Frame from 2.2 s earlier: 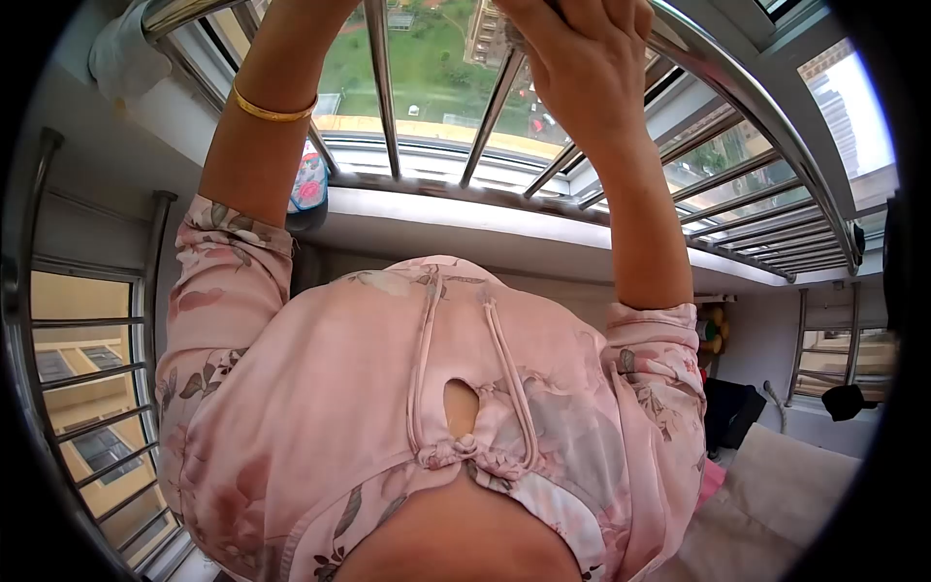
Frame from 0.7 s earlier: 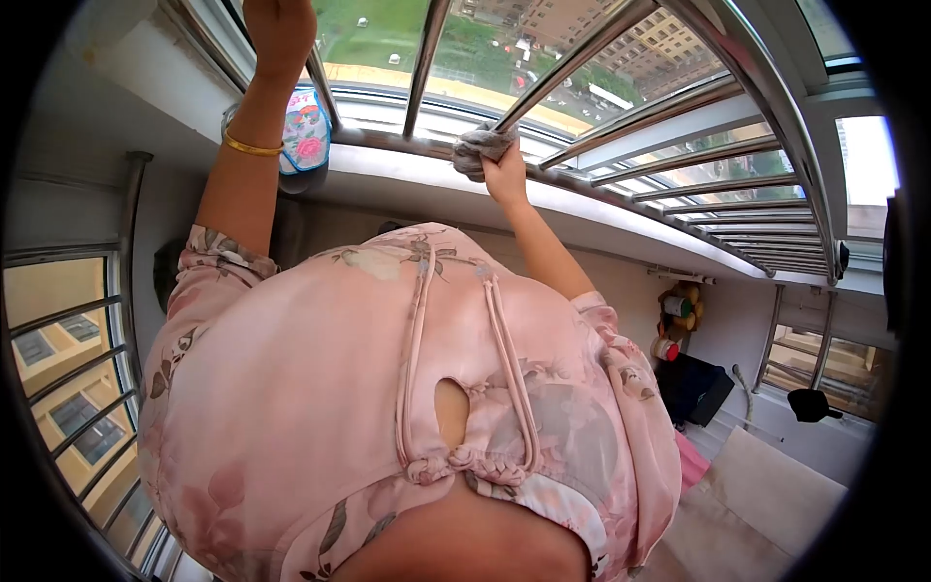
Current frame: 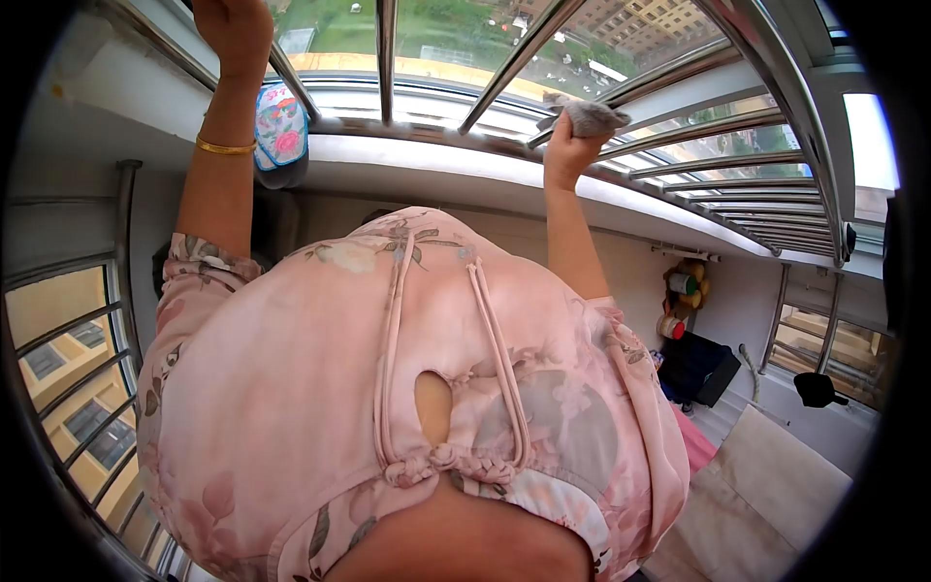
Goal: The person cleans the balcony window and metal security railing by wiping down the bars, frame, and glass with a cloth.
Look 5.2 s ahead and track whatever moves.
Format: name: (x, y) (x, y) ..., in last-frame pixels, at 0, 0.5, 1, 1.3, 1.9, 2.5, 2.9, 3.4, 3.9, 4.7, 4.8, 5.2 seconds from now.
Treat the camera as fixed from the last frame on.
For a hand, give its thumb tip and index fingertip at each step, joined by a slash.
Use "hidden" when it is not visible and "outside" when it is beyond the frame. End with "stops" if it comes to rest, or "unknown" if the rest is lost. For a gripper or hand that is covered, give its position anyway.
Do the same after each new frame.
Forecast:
gray cleaning cloth: (585, 118) (484, 132) outside (463, 138) (369, 53) (315, 87) outside (243, 132) (222, 108) (286, 119) (294, 133) (209, 158)
stack of blue-edged floral insoles: (281, 128) (281, 128) (281, 128) (281, 128) (281, 128) (281, 128) (278, 126) (237, 232) (214, 246) (244, 249) (241, 248) (231, 257)
left hand: outside outside outside outside outside (236, 136)/(224, 150) (279, 126)/(283, 126) (242, 247)/(242, 239) (223, 260)/(226, 254) (250, 266)/(250, 260) (247, 265)/(248, 259) (238, 271)/(239, 266)
right hand: (564, 111)/(597, 109) (471, 136)/(490, 123) outside (457, 136)/(460, 125) (371, 69)/(381, 39) (309, 106)/(318, 69) (215, 9)/outside (243, 122)/(240, 88) (232, 105)/(231, 80) (276, 98)/(283, 97) (279, 103)/(286, 102) (225, 155)/(216, 152)

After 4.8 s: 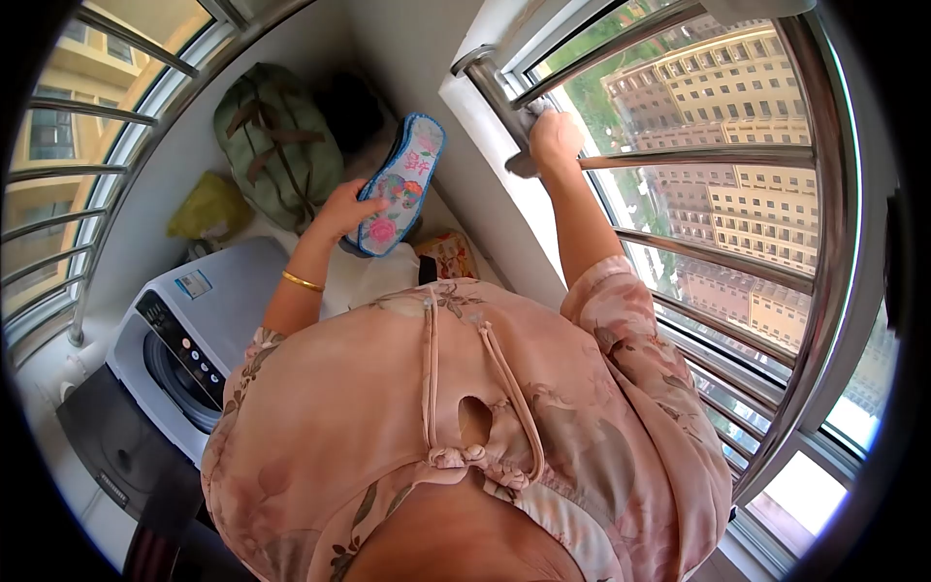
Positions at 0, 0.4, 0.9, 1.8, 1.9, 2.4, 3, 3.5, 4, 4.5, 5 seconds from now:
gray cleaning cloth: (525, 151) (458, 86) (546, 202) (578, 197) (577, 212) (579, 216) (608, 234) (608, 272) (594, 301) (644, 366) (651, 306)
stack of blue-edged floral insoles: (397, 188) (385, 188) (459, 129) (503, 134) (512, 149) (538, 136) (521, 151) (518, 139) (525, 153) (515, 153) (515, 153)
left hand: (384, 205)/(381, 194) (374, 203)/(370, 193) (426, 149)/(421, 136) (460, 141)/(473, 100) (468, 149)/(483, 109) (524, 134)/(529, 120) (524, 148)/(530, 122) (530, 134)/(538, 106) (558, 164)/(563, 120) (628, 158)/(611, 166) (622, 155)/(607, 167)
right hand: (545, 120)/(545, 124) (473, 104)/(470, 91) (565, 210)/(561, 190) (570, 217)/(575, 205) (565, 231)/(570, 216) (558, 238)/(558, 221) (627, 238)/(634, 223) (599, 292)/(608, 283) (616, 311)/(621, 294) (648, 364)/(651, 355) (657, 320)/(655, 317)

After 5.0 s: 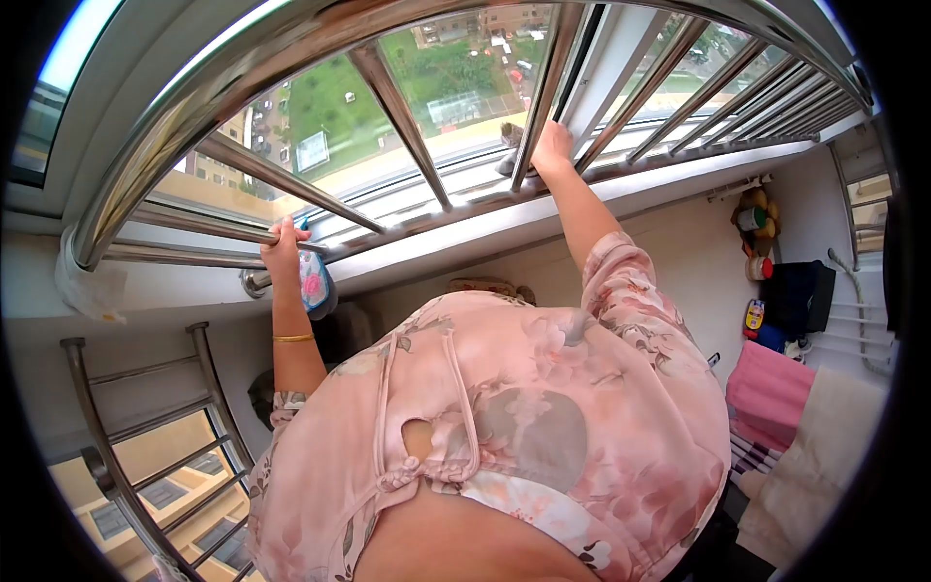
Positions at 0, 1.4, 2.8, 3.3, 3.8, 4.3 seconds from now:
gray cleaning cloth: (514, 145) hidden (616, 66) (586, 38) outside hidden
right hand: (531, 141)/(532, 140) (528, 161)/(537, 155) (541, 8)/outside (591, 45)/(588, 18) outside unknown

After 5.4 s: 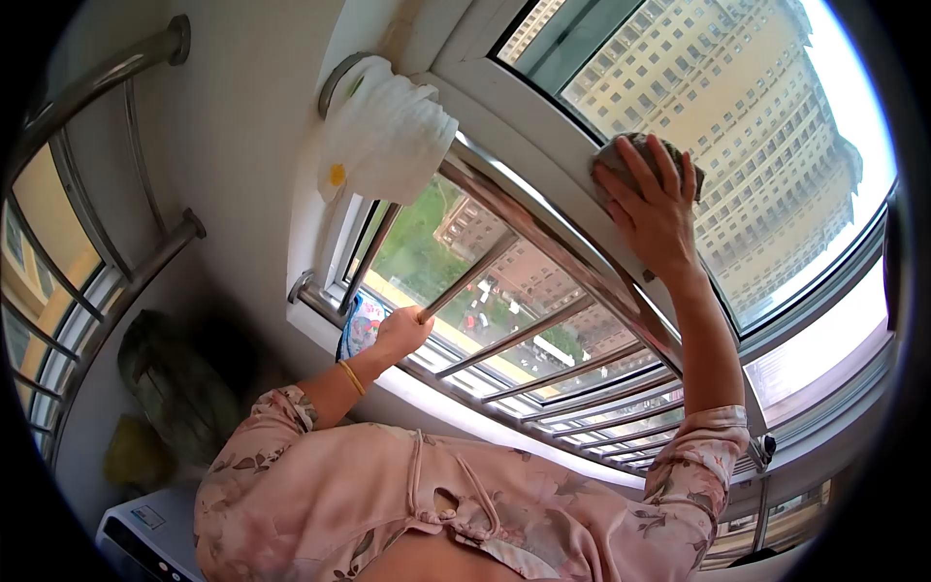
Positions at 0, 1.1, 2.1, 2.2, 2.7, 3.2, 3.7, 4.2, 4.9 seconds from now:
gray cleaning cloth: (640, 163) (495, 229) (361, 230) (351, 244) (378, 249) (411, 255) (414, 313) (463, 394) (455, 348)
stack of blue-edged floral insoles: (362, 324) (366, 337) (311, 380) (312, 379) (323, 355) (351, 362) (369, 335) (369, 334) (360, 340)
left hand: (434, 317)/(422, 327) (358, 336)/(338, 332) (298, 411)/(301, 400) (298, 409)/(301, 398) (306, 390)/(309, 377) (322, 386)/(332, 373) (350, 356)/(350, 342) (367, 328)/(368, 321) (353, 337)/(345, 327)
right hand: (607, 196)/(594, 165) (485, 236)/(492, 219) (371, 242)/(358, 225) (363, 261)/(350, 249) (366, 320)/(354, 312) (431, 250)/(417, 232) (425, 322)/(423, 314) (489, 386)/(491, 371) (449, 356)/(444, 344)

